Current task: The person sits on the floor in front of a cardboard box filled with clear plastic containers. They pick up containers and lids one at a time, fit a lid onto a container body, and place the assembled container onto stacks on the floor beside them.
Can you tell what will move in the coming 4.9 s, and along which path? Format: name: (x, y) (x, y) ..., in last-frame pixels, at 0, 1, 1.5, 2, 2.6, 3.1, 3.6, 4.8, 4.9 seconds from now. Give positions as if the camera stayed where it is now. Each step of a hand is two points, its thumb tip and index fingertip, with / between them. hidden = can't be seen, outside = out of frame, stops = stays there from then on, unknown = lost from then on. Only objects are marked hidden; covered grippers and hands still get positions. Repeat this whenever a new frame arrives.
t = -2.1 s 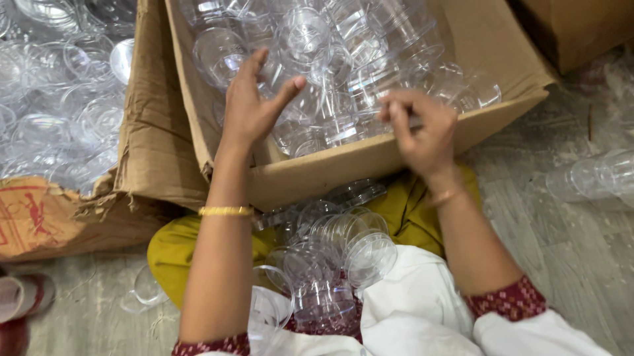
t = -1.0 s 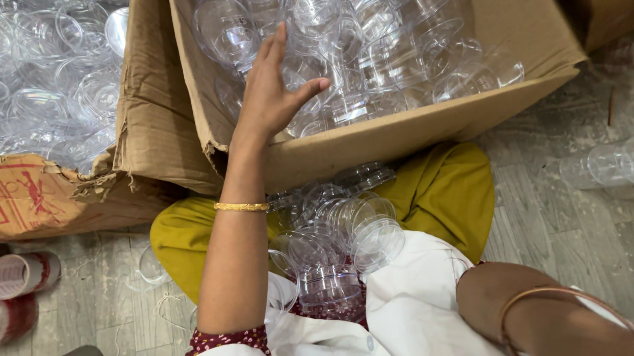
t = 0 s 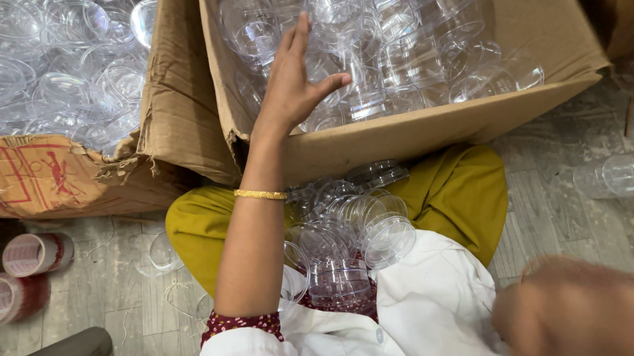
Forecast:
clear plastic container with lid: (342, 59) (360, 63) (360, 54) (355, 61) (352, 63) (355, 67) (356, 72) (348, 77) (349, 76)
left hand: (353, 83)/(301, 11) (366, 116)/(335, 13) (370, 113)/(341, 11) (364, 107)/(340, 14) (363, 112)/(339, 16) (362, 111)/(340, 21) (369, 122)/(344, 26) (374, 103)/(345, 33) (376, 104)/(346, 34)
right hand: outside (406, 45)/(401, 26) (364, 94)/(376, 10) (362, 99)/(365, 24) (358, 100)/(364, 24) (361, 106)/(361, 29) (357, 109)/(365, 37) (554, 62)/(596, 28) (561, 62)/(595, 26)

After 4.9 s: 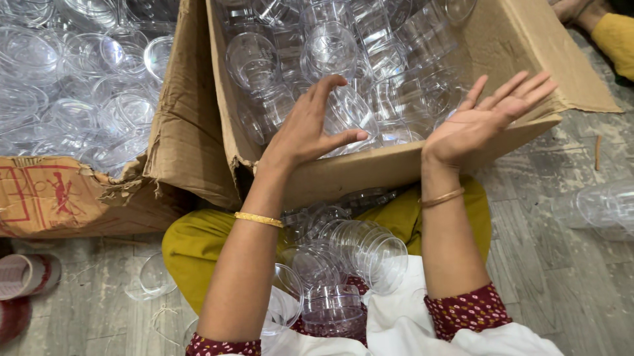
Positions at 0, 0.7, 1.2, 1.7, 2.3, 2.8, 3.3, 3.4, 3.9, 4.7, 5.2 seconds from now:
clear plastic container with lid: (344, 115) (343, 110) (345, 113) (342, 110) (346, 109) (350, 129) (371, 122) (445, 138) (560, 278) (597, 219) (601, 193)
left hand: (367, 139)/(341, 80) (363, 133)/(338, 79) (365, 139)/(342, 86) (362, 135)/(338, 82) (363, 135)/(342, 84) (333, 100)/(340, 89) (332, 96)/(340, 90) (341, 104)/(341, 95) (351, 123)/(348, 110) (368, 125)/(363, 115) (368, 122)/(361, 112)
right hand: (518, 111)/(544, 83) (518, 111)/(543, 78) (519, 110)/(535, 71) (519, 107)/(535, 69) (497, 91)/(503, 57) (375, 147)/(369, 101) (409, 156)/(418, 101) (469, 182)/(494, 127) (545, 271)/(593, 296) (612, 224)/(616, 227) (576, 191)/(620, 183)

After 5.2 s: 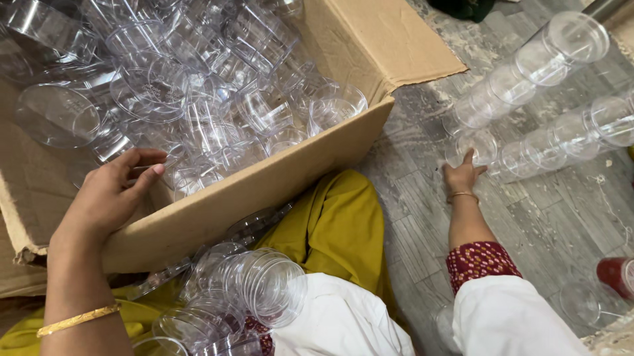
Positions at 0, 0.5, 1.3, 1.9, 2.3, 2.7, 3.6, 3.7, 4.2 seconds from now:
clear plastic container with lid: (471, 150) (415, 228) stops
tall stack of clear containers: (567, 138) (567, 138) (562, 109) (510, 76) (502, 78) (483, 49) (456, 51) (423, 94) (423, 94)
left hand: (159, 169)/(158, 157) (162, 169)/(163, 157) (173, 173)/(170, 155) (172, 173)/(168, 157) (174, 173)/(168, 156) (179, 167)/(168, 155) (175, 165)/(165, 153) (176, 165)/(166, 153) (169, 168)/(163, 152)
right hand: (443, 159)/(475, 141) (509, 224)/(508, 216) (493, 164)/(511, 150) (450, 122)/(464, 111) (473, 118)/(475, 113) (457, 90)/(453, 93) (454, 88)/(458, 74) (453, 79)/(454, 74) (444, 82)/(439, 82)

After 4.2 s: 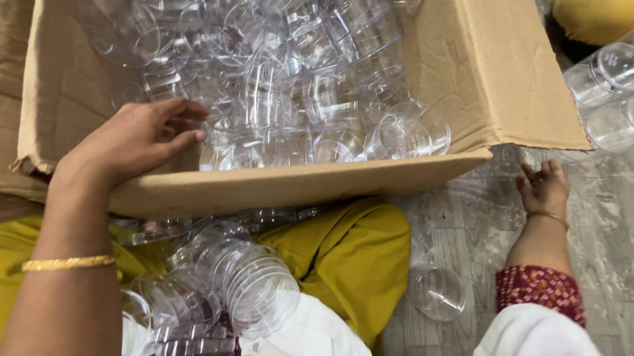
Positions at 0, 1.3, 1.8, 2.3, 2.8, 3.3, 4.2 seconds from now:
clear plastic container with lid: (436, 292) (423, 296) (406, 269) (369, 308) stops
clear plastic container body: hidden hidden hidden hidden hidden (158, 101) (52, 152)
clear round plastic lid: hidden hidden hidden (215, 243) (247, 204) (235, 178) (178, 189)
left hand: (200, 136)/(201, 113) (169, 154)/(169, 133) (163, 152)/(165, 133) (149, 139)/(146, 112) (164, 74)/(178, 34) (115, 98)/(126, 65) (93, 238)/(29, 75)
right hand: (555, 153)/(547, 149) (396, 306)/(439, 267) (380, 263)/(425, 238) (220, 248)/(221, 230) (220, 205)/(224, 199) (213, 213)/(255, 149) (151, 261)/(217, 115)

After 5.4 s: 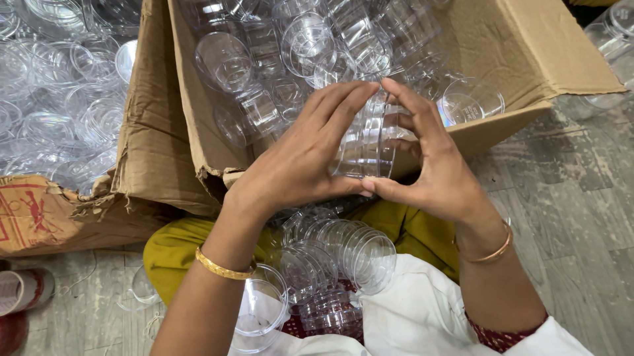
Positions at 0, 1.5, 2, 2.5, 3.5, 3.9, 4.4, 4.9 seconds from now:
clear plastic container body: (355, 136) (348, 135) (456, 130) (504, 212) (515, 218) (517, 214) (531, 210) (522, 209)
clear round plastic lid: (381, 133) (370, 133) (503, 130) (522, 213) (524, 216) (525, 212) (541, 207) (532, 207)
left hand: (372, 194)/(372, 81) (377, 195)/(368, 80) (372, 159)/(365, 74) (304, 158)/(297, 130) stops
right hand: (368, 187)/(390, 85) (367, 185)/(382, 86) (457, 187)/(511, 95) (493, 234)/(522, 190) (488, 237)/(515, 203) (487, 234)/(513, 203) (501, 224)/(530, 193) (492, 226)/(520, 195)

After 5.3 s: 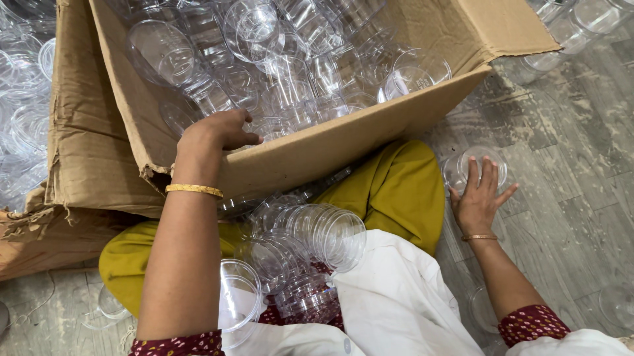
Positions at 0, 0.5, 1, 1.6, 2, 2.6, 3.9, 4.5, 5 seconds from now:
clear round plastic lid: hidden hidden hidden (306, 164) (271, 59) (277, 78) (276, 79) (263, 66) (253, 62)
clear plastic container body: hidden hidden hidden hidden (248, 96) (259, 97) (264, 90) (256, 81) (255, 86)
left hand: (259, 143)/(247, 119) (259, 142)/(246, 119) (258, 139)/(255, 111) (250, 104)/(244, 92) (223, 67)/(215, 38) (270, 124)/(252, 64) (285, 131)/(256, 43) (270, 89)/(233, 39) (228, 55)/(226, 41)
right hand: (450, 192)/(473, 158) (448, 186)/(480, 153) (335, 186)/(333, 180) (330, 164)/(327, 143) (284, 56)/(272, 14) (265, 101)/(275, 42) (264, 113)/(267, 42) (256, 106)/(261, 25) (267, 123)/(249, 47)

